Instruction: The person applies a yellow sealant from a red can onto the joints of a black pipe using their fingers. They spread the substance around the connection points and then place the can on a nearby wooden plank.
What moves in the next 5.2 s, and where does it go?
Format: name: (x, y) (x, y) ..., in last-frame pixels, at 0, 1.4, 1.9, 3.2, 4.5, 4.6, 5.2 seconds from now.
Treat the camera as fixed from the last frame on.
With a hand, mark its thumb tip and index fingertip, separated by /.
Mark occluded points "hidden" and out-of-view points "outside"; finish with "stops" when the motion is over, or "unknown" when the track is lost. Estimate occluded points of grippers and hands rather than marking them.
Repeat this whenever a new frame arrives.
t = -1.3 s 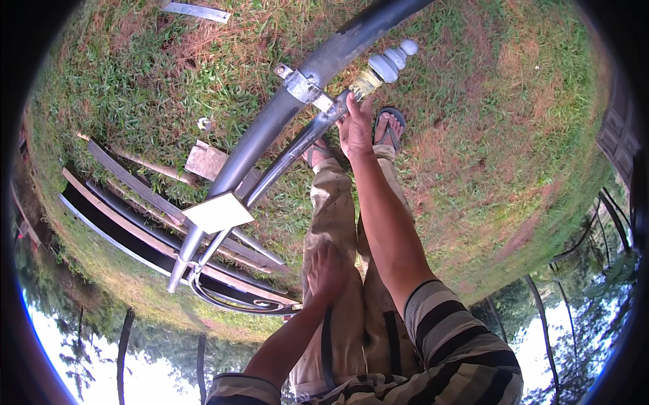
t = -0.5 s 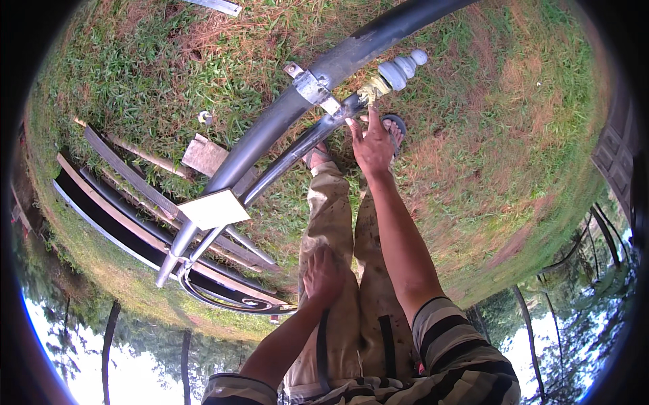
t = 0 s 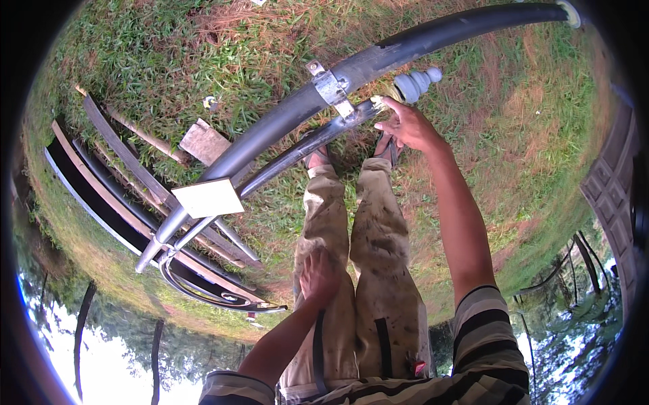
right hand: (377, 126)/(383, 99) (339, 150)/(355, 124) (335, 154)/(349, 128) (327, 152)/(345, 128) (310, 142)/(332, 115) (310, 146)/(327, 118) (365, 106)/(347, 127)

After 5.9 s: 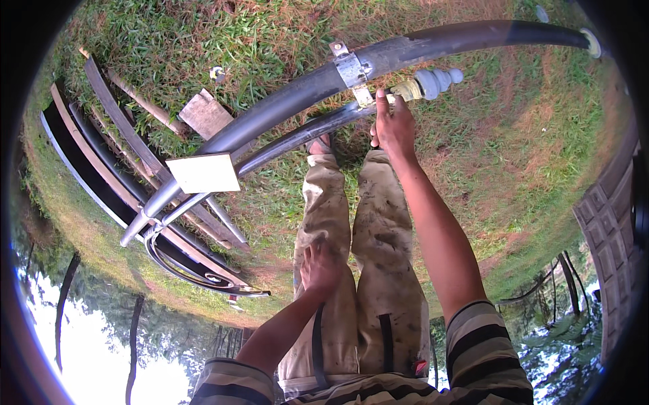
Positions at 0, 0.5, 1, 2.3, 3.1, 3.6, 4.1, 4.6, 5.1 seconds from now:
left hand: (337, 257)/(325, 238) (337, 257)/(324, 240) (335, 258)/(324, 239) (338, 256)/(327, 237) (338, 254)/(330, 238) (338, 251)/(330, 236) (332, 231)/(323, 220) (276, 36)/(272, 29) outside
right hand: (378, 89)/(383, 104) (348, 121)/(356, 113) (329, 131)/(356, 111) (356, 116)/(373, 98) (352, 133)/(369, 113) (341, 178)/(341, 154) (398, 207)/(405, 185) (450, 18)/(456, 10) (437, 8)/(448, 2)

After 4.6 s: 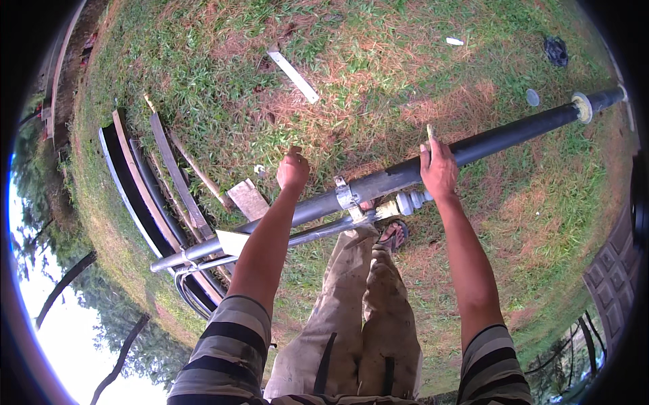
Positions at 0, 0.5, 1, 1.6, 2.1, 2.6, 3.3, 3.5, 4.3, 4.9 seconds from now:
flat metal strip: (293, 76) (290, 72) (281, 78) (385, 69) (430, 57) (539, 205) outside outside (372, 390) outside
clear plastic can cap: (532, 97) (532, 97) (532, 97) (528, 95) (524, 92) (533, 171) (359, 397) (329, 401) (268, 392) (250, 372)
left hand: (302, 158)/(300, 150) (304, 102)/(313, 89) (296, 116)/(300, 112) (373, 43)/(367, 49) (446, 56)/(439, 50) (539, 189)/(534, 163) outside outside (373, 381)/(380, 380) (344, 399)/(347, 400)
right hand: (422, 149)/(430, 138) (418, 135)/(429, 125) (414, 139)/(425, 128) (512, 88)/(524, 76) (520, 81)/(535, 80) (554, 148)/(537, 156) (345, 395)/(349, 395) (313, 399)/(321, 399) (260, 390)/(268, 391) (243, 370)/(250, 370)

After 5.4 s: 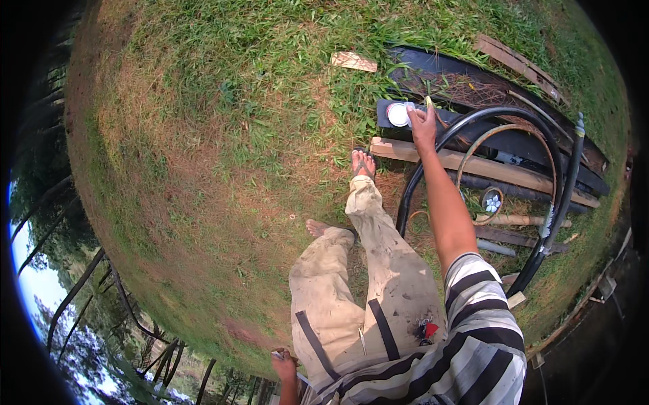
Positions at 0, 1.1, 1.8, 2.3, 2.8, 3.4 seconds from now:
flat metal strip: (281, 356) (289, 323) (289, 318) (293, 316) (291, 315) (296, 312)
left hand: (290, 352)/(286, 351) (296, 320)/(293, 315) (298, 314)/(296, 310) (302, 312)/(297, 307) (301, 311)/(297, 306) (305, 309)/(301, 304)
right hand: (402, 111)/(413, 106) (392, 124)/(406, 97) (403, 77)/(419, 74) (388, 112)/(417, 99) (389, 120)/(406, 97) (388, 123)/(402, 95)

